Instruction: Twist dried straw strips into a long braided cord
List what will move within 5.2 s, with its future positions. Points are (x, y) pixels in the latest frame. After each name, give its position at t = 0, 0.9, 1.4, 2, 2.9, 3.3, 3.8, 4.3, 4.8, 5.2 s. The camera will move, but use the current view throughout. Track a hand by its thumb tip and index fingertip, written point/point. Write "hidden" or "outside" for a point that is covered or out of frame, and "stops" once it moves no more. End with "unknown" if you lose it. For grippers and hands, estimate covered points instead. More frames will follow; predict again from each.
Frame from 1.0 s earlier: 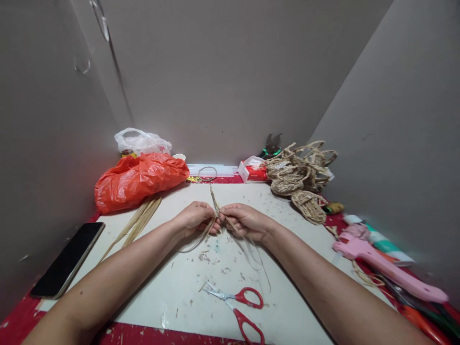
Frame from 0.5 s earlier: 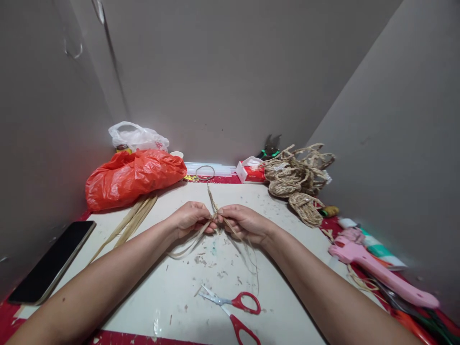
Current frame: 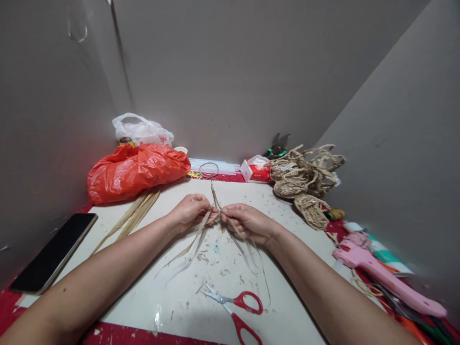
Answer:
left hand: (215, 209)/(210, 207) (223, 220)/(214, 216) (219, 218)/(218, 215) (219, 216)/(215, 219) (217, 218)/(212, 220) (216, 219)/(214, 221) (214, 218)/(214, 219) (218, 214)/(215, 216) stops
right hand: (221, 211)/(226, 220) (218, 212)/(225, 220) (218, 213)/(224, 221) (216, 219)/(220, 228) (219, 220)/(221, 230) (222, 218)/(226, 230) (215, 224)/(216, 236) (216, 224)/(216, 231) (225, 201)/(230, 216) (216, 211)/(222, 223)

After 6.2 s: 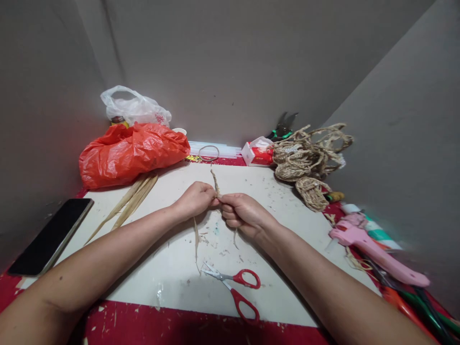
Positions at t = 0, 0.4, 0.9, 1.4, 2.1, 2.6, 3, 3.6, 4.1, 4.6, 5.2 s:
braided straw cord: (218, 196) (219, 196) (220, 195) (219, 196) (217, 198) (218, 199) (219, 198) (220, 195) (218, 198) (220, 196) (232, 188)
left hand: (216, 194)/(215, 204) (215, 201)/(222, 207) (216, 195)/(217, 202) (220, 196)/(216, 206) (219, 200)/(216, 206) (217, 202)/(211, 206) (222, 201)/(220, 207) (225, 202)/(223, 209) (215, 201)/(212, 211) (230, 226)/(222, 234) (207, 203)/(208, 208)
right hand: (218, 199)/(218, 204) (216, 198)/(228, 204) (218, 199)/(226, 202) (219, 201)/(221, 207) (223, 202)/(225, 210) (220, 209)/(224, 221) (213, 230)/(228, 240) (219, 195)/(225, 209) (219, 200)/(226, 208) (222, 200)/(223, 206) (234, 191)/(236, 194)

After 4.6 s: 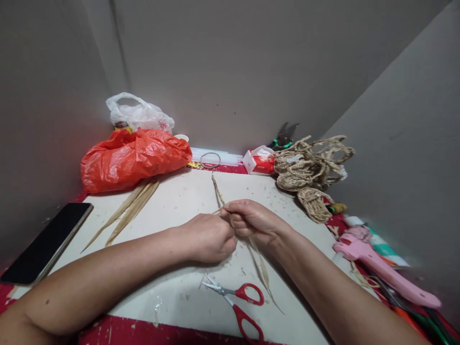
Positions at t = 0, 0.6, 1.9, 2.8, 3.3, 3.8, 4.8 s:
braided straw cord: (222, 205) (235, 196) (227, 202) stops
wide dried straw strip: (137, 206) (137, 206) hidden (165, 208) (161, 202) (164, 201) (174, 207)
tapered dried straw strip: (133, 205) (133, 205) hidden (168, 209) (165, 205) (168, 204) (192, 233)
left hand: (233, 236)/(224, 244) (209, 211)/(209, 217) (160, 186)/(155, 189) (174, 201)/(169, 199) (170, 196)/(171, 190) (179, 187)/(173, 193) (186, 181)/(180, 181)
right hand: (224, 209)/(225, 215) (237, 200)/(239, 204) (229, 204)/(233, 210) (228, 203)/(232, 210) stops

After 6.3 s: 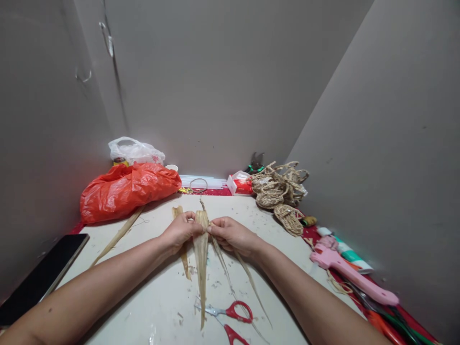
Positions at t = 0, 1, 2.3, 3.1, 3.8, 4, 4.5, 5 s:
wide dried straw strip: (201, 251) (200, 253) hidden (151, 229) stops
long narrow straw strip: hidden hidden (209, 274) (217, 269) (204, 279) (193, 277) (200, 280) (201, 278)

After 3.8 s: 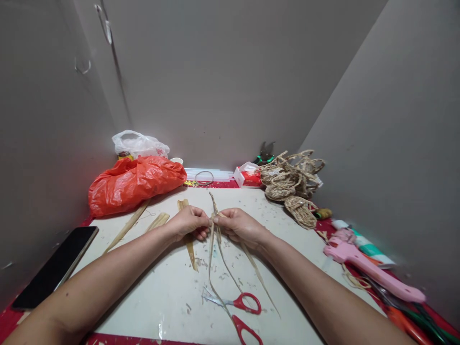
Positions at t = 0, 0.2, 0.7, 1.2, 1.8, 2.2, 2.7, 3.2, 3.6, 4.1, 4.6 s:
long narrow straw strip: (211, 271) (200, 269) (207, 272) (208, 270) (207, 271) (203, 265) (203, 264) (203, 267) (199, 272) (200, 272) (197, 283)
left hand: (213, 223)/(208, 225) (211, 222)/(208, 222) (211, 210)/(205, 216) (212, 216)/(209, 215) (212, 208)/(205, 217) (212, 209)/(211, 216) (213, 214)/(209, 225) (206, 220)/(205, 225) (212, 214)/(209, 222) (215, 219)/(218, 222) (211, 219)/(214, 226)
right hand: (212, 218)/(224, 225) (212, 220)/(224, 225) (212, 220)/(220, 227) (212, 219)/(217, 226) (212, 220)/(219, 226) (213, 216)/(220, 223) (211, 220)/(221, 225) (216, 222)/(222, 224) (214, 221)/(218, 225) (214, 221)/(219, 226) (214, 228)/(217, 231)

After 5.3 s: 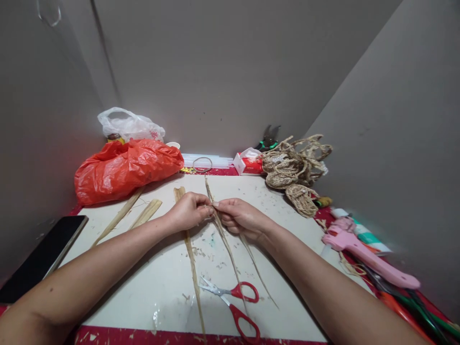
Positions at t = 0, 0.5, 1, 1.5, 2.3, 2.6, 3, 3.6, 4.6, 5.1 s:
braided straw cord: (213, 204) (216, 205) (220, 197) (218, 199) (218, 197) (216, 199) (215, 201) (213, 203) (210, 206) (209, 211)
tapered dried straw strip: (180, 196) (180, 196) (186, 221) (170, 193) (152, 191) stops
long narrow straw strip: (195, 280) (195, 280) (195, 280) (195, 280) (155, 252) (130, 235) (210, 266) (215, 262) (239, 261) (250, 257)
left hand: (214, 212)/(214, 215) (192, 194)/(195, 197) (189, 217)/(184, 217) (177, 192)/(177, 190) (168, 231)/(169, 232) (164, 189)/(161, 187) (218, 209)/(210, 202) (216, 211)/(208, 200) (209, 211)/(208, 221) (211, 213)/(205, 220)
right hand: (212, 205)/(225, 214) (215, 206)/(219, 213) (221, 199)/(222, 205) (219, 201)/(220, 207) (217, 201)/(220, 207) (216, 202)/(217, 208) (214, 203)/(220, 210) (211, 206)/(219, 213) (209, 212)/(220, 216) (209, 215)/(216, 220)

